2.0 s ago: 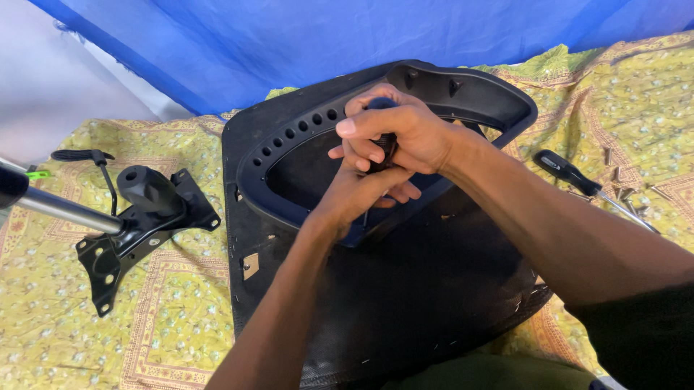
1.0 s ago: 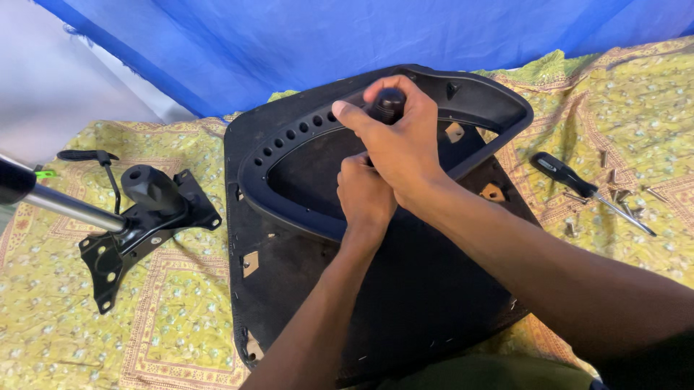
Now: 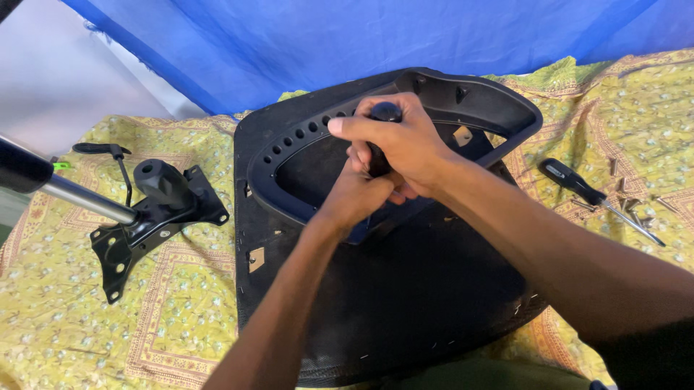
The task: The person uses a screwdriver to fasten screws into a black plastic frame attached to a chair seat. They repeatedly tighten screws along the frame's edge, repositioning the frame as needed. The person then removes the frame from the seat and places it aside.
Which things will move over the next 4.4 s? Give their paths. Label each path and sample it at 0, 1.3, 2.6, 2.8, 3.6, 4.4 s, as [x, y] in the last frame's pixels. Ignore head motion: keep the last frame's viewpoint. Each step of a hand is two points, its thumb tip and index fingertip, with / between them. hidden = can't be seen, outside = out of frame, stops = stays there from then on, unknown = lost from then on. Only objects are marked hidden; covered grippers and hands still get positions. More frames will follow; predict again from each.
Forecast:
left hand: [412, 169]/[416, 169] [401, 156]/[396, 159] [403, 175]/[401, 163] [408, 179]/[411, 161] [404, 156]/[401, 149] [409, 158]/[408, 162]
right hand: [337, 127]/[359, 140] [329, 131]/[344, 136] [372, 170]/[368, 166] [350, 137]/[385, 140] [336, 120]/[368, 105] [353, 142]/[363, 126]

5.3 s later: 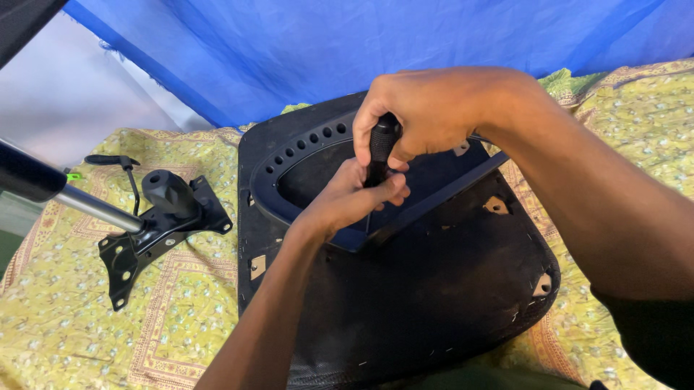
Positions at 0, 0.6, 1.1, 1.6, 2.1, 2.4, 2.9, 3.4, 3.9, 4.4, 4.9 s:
black-handled screwdriver: [377, 166] [382, 165] [377, 156] [381, 170] [380, 166] [381, 173] [378, 161] [373, 166] [381, 169] [364, 155] [378, 169]
left hand: [401, 179]/[400, 176] [404, 179]/[400, 182] [404, 170]/[389, 160] [402, 182]/[399, 188] [406, 178]/[409, 175] [403, 193]/[400, 193] [406, 178]/[408, 173] [405, 175]/[405, 176] [405, 193]/[404, 182] [389, 167]/[378, 157] [400, 194]/[402, 199]
right hand: [389, 172]/[364, 164] [346, 106]/[372, 122] [332, 133]/[366, 102] [356, 121]/[381, 143] [344, 122]/[373, 126] [363, 131]/[390, 143] [336, 135]/[367, 120] [337, 139]/[355, 133] [347, 135]/[379, 150] [322, 146]/[343, 119] [340, 128]/[374, 148]

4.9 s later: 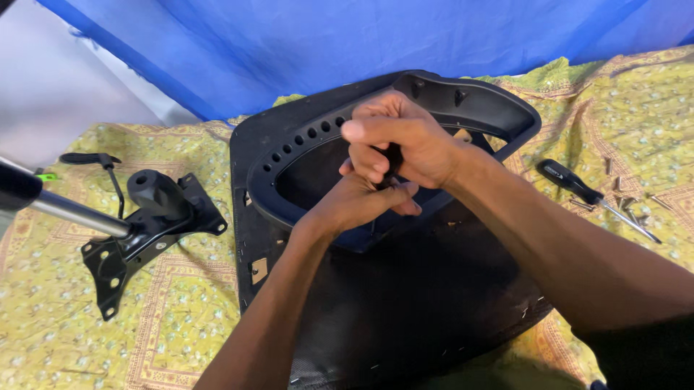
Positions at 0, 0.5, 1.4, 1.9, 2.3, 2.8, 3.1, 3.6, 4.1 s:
black-handled screwdriver: [387, 167] [366, 150] [362, 152] [386, 170] [372, 151] [389, 173] [363, 151] [388, 172] [369, 165]
left hand: [407, 191]/[409, 195] [400, 175]/[386, 174] [392, 163]/[383, 160] [414, 184]/[410, 188] [408, 166]/[393, 163] [418, 187]/[415, 199] [395, 165]/[387, 167] [415, 195]/[406, 206] [400, 167]/[403, 179]
right hand: [352, 126]/[388, 146] [317, 134]/[332, 124] [309, 131]/[333, 126] [344, 126]/[382, 154] [325, 128]/[352, 117] [339, 127]/[379, 155] [316, 133]/[337, 119] [345, 135]/[387, 162] [319, 124]/[348, 137]

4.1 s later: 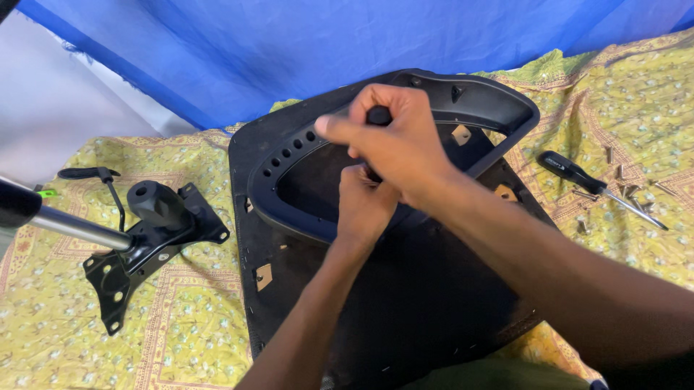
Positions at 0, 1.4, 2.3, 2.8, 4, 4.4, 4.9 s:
black-handled screwdriver: [375, 165] [389, 163] [393, 166] [383, 170] [383, 164] stops
left hand: [406, 166]/[408, 178] [421, 173]/[422, 189] [420, 185]/[414, 198] [417, 186]/[412, 195] [419, 168]/[416, 182] [415, 170]/[413, 177] [416, 171]/[417, 186]
right hand: [326, 124]/[356, 136] [346, 114]/[371, 138] [342, 127]/[379, 148] [330, 147]/[367, 164] [337, 120]/[359, 146] [325, 114]/[362, 143] [332, 112]/[357, 134]

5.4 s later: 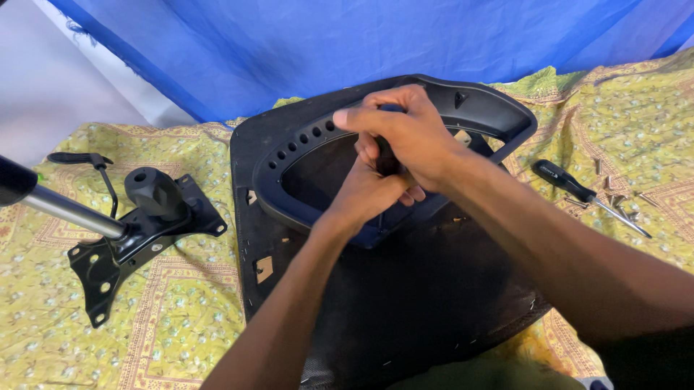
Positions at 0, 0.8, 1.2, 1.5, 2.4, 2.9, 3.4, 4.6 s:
left hand: [420, 173]/[422, 173] [418, 171]/[417, 183] [430, 178]/[420, 192] [411, 164]/[407, 177] [414, 172]/[407, 178] [418, 179]/[410, 176] [431, 174]/[419, 180] [422, 170]/[409, 189]
right hand: [343, 119]/[374, 140] [345, 123]/[374, 134] [361, 122]/[387, 146] [345, 113]/[374, 119] [365, 143]/[387, 135] [380, 177]/[369, 166] [388, 173]/[391, 163] [413, 177]/[393, 170]

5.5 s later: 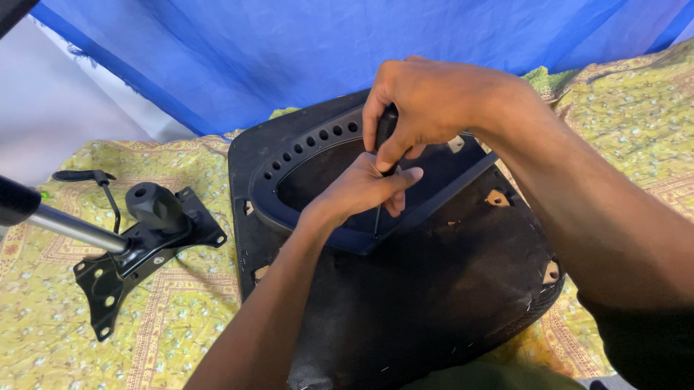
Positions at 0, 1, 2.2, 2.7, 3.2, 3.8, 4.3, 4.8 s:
right hand: [378, 167]/[377, 149] [372, 168]/[367, 145] [358, 130]/[402, 143] [391, 160]/[387, 146] [370, 129]/[399, 144] [382, 171]/[362, 147] [347, 116]/[371, 131] [341, 116]/[354, 121]

